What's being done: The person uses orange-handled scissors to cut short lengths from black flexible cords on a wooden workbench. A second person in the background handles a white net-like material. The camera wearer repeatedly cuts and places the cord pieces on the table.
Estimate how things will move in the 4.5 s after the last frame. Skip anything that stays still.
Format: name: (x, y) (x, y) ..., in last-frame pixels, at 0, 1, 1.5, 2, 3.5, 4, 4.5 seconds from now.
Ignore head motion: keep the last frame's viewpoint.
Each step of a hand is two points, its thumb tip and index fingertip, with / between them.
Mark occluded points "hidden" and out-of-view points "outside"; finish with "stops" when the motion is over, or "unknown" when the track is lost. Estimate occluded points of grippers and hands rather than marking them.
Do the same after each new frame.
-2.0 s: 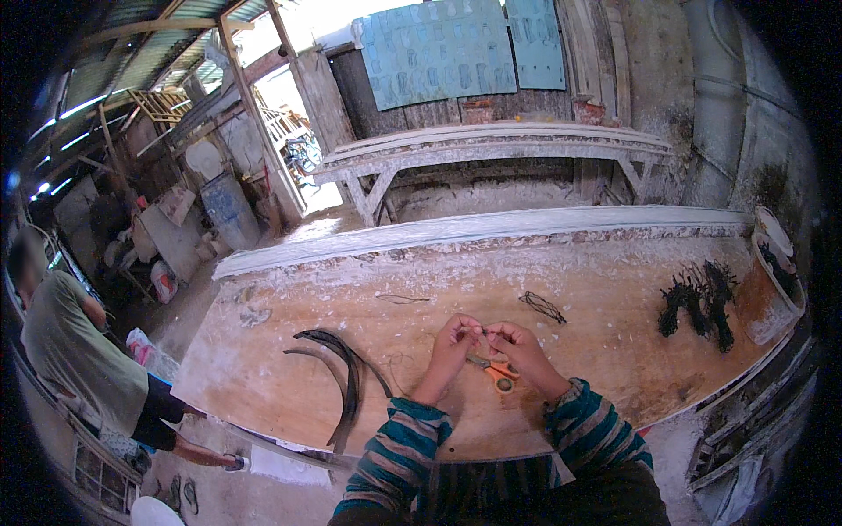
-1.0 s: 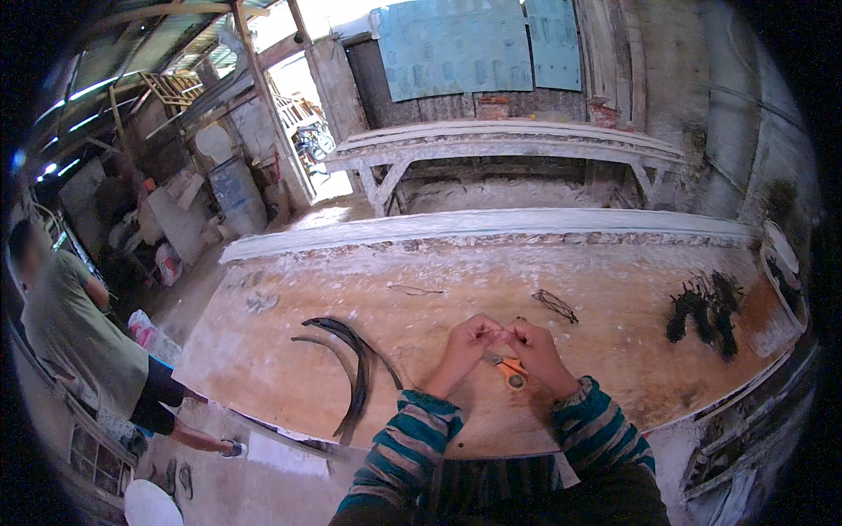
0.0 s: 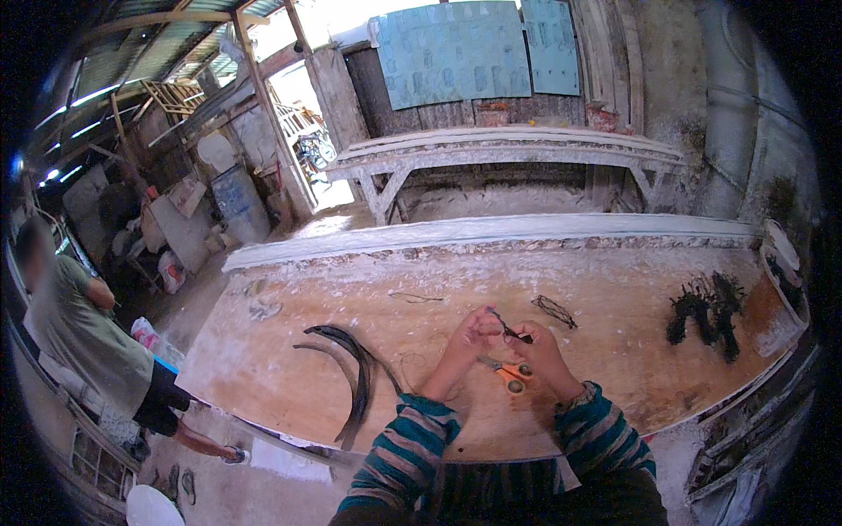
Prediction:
thin black rubber cord loop: (510, 330) (497, 330) (519, 322) (526, 328) (498, 330) (503, 338) (533, 339)
left hand: (498, 338)/(494, 308) (505, 339)/(509, 325) (516, 352)/(518, 329) (504, 339)/(504, 332) (479, 326)/(478, 326) (488, 331)/(487, 331) (517, 357)/(518, 359)
right hand: (509, 339)/(510, 338) (507, 345)/(503, 335) (514, 334)/(514, 331) (546, 314)/(535, 302) (521, 335)/(517, 336) (516, 348)/(517, 347) (535, 317)/(539, 315)

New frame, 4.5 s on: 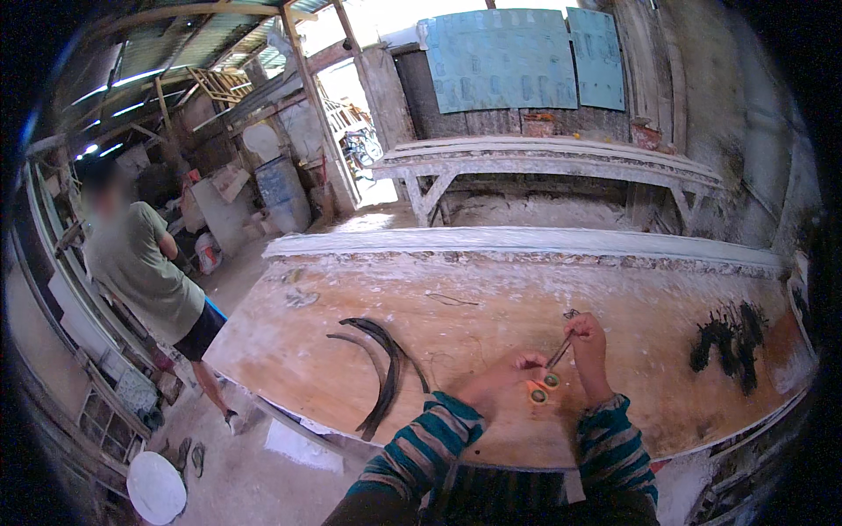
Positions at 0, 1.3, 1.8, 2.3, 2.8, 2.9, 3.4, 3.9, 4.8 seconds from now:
thin black rubber cord loop: (559, 351) (542, 339) (540, 337) (512, 347) (549, 350) (557, 350) (528, 338) (514, 354) (558, 345)
left hand: (542, 367)/(543, 369) (532, 351)/(530, 355) (525, 344)/(518, 347) (507, 328)/(506, 327) (537, 365)/(534, 367) (547, 370)/(543, 374) (513, 333)/(506, 337) (509, 333)/(507, 335) (548, 365)/(543, 369)
right hand: (564, 330)/(568, 328) (554, 342)/(559, 338) (560, 333)/(561, 330) (521, 373)/(518, 368) (556, 337)/(561, 335) (568, 332)/(570, 327) (548, 344)/(551, 340) (520, 378)/(518, 374) (565, 332)/(565, 323)

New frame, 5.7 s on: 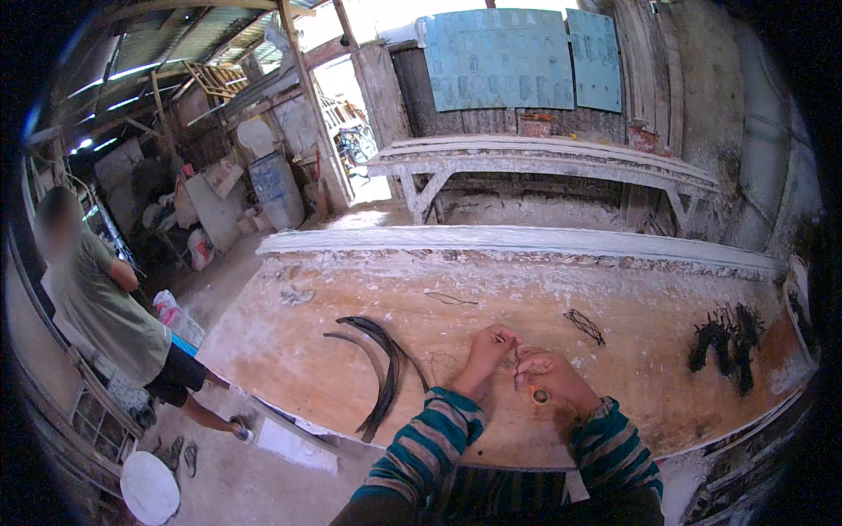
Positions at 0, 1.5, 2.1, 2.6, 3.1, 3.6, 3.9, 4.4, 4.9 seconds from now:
thin black rubber cord loop: (517, 358) (510, 348) (547, 348) (551, 347) (524, 333) (509, 337) (513, 332) (585, 323) (566, 325)
left hand: (514, 338)/(514, 339) (510, 327)/(508, 329) (539, 366)/(539, 364) (543, 367)/(537, 370) (501, 327)/(500, 327) (488, 317)/(488, 317) (492, 317)/(490, 315) (430, 351)/(422, 341) (416, 353)/(403, 354)
right hand: (521, 378)/(520, 378) (515, 375)/(512, 370) (567, 334)/(567, 334) (563, 334)/(562, 329) (546, 343)/(551, 342) (530, 357)/(534, 359) (539, 356)/(542, 355) (589, 327)/(590, 327) (580, 329)/(583, 322)

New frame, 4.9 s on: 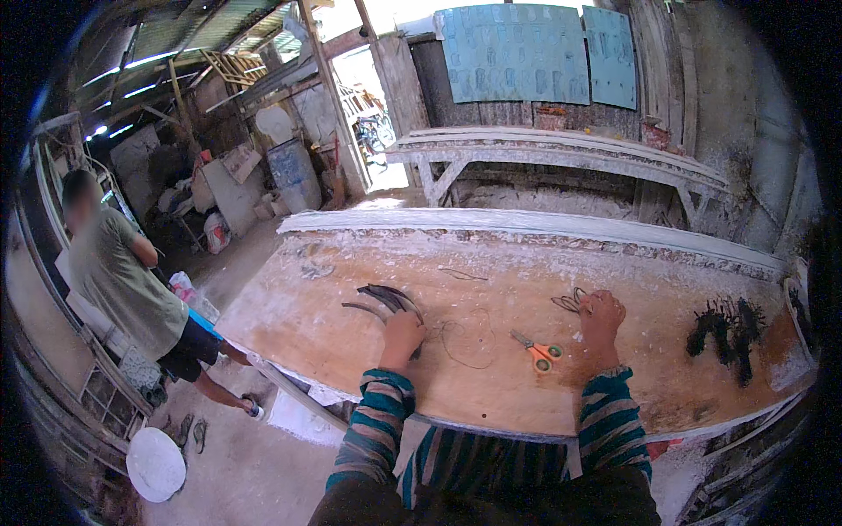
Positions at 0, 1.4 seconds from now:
flat black rubber strip: (413, 310) (533, 320)
left hand: (427, 325)/(415, 326) (523, 303)/(529, 303)
right hand: (582, 308)/(585, 302) (536, 325)/(538, 322)

